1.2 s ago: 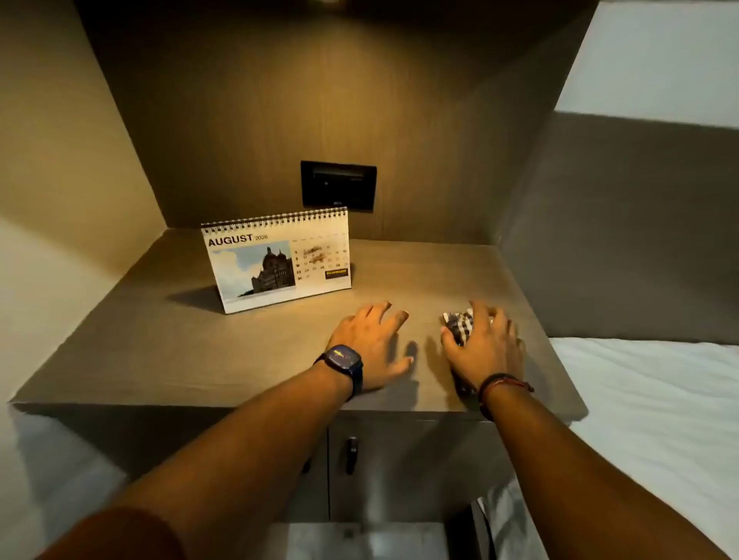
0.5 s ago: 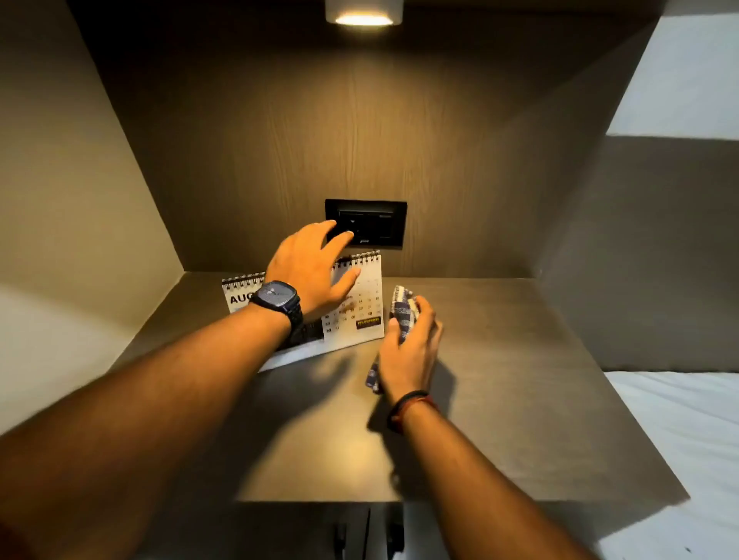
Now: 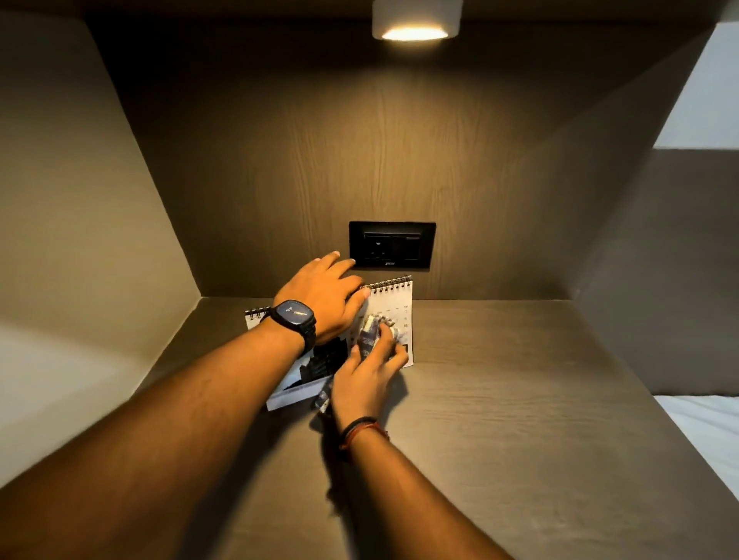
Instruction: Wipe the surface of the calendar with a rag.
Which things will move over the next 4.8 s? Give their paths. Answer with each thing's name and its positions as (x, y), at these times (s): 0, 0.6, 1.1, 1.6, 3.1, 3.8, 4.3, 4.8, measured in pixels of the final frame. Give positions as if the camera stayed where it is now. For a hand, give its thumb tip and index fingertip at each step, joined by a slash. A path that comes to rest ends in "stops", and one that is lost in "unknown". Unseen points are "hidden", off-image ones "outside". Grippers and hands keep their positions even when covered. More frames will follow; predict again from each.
checkered rag: (360, 350) (357, 356) (349, 355) (341, 367) (347, 363) (342, 365) (439, 375) (575, 428)
left hand: (365, 288)/(361, 279) (366, 291)/(363, 279) (366, 291)/(363, 279) (366, 290)/(362, 278) (366, 296)/(363, 279) (364, 295)/(361, 281) (386, 312)/(377, 249) (523, 470)/(500, 399)
right hand: (356, 351)/(378, 323) (367, 356)/(388, 328) (359, 350)/(377, 323) (347, 368)/(358, 332) (359, 365)/(371, 334) (355, 366)/(365, 334) (444, 379)/(435, 343) (560, 428)/(574, 395)

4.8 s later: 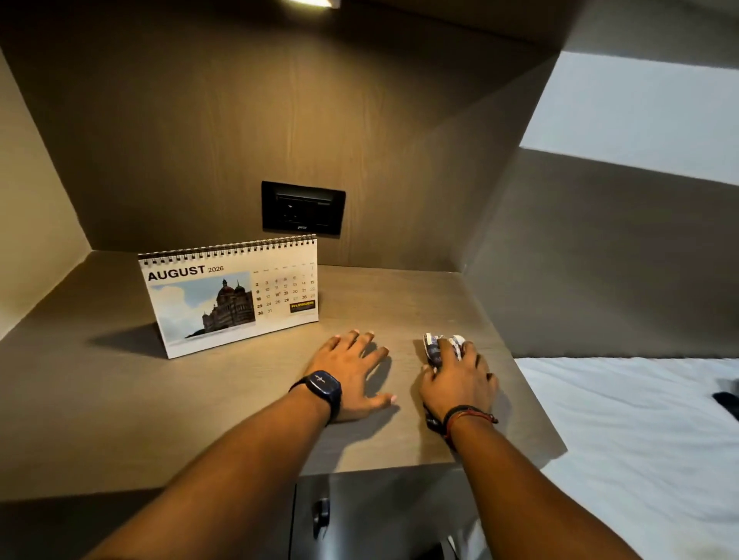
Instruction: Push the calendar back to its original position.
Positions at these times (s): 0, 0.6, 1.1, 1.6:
white spiral desk calendar: (234, 296) (234, 296) (233, 289) (227, 280)
checkered rag: (438, 363) (449, 375) stops
left hand: (394, 397)/(386, 345) (321, 331)/(300, 279) (199, 262)/(134, 253) (197, 238)/(154, 237)
right hand: (430, 366)/(444, 341) (359, 299)/(398, 272) (273, 242)/(302, 247) (271, 255)/(313, 256)

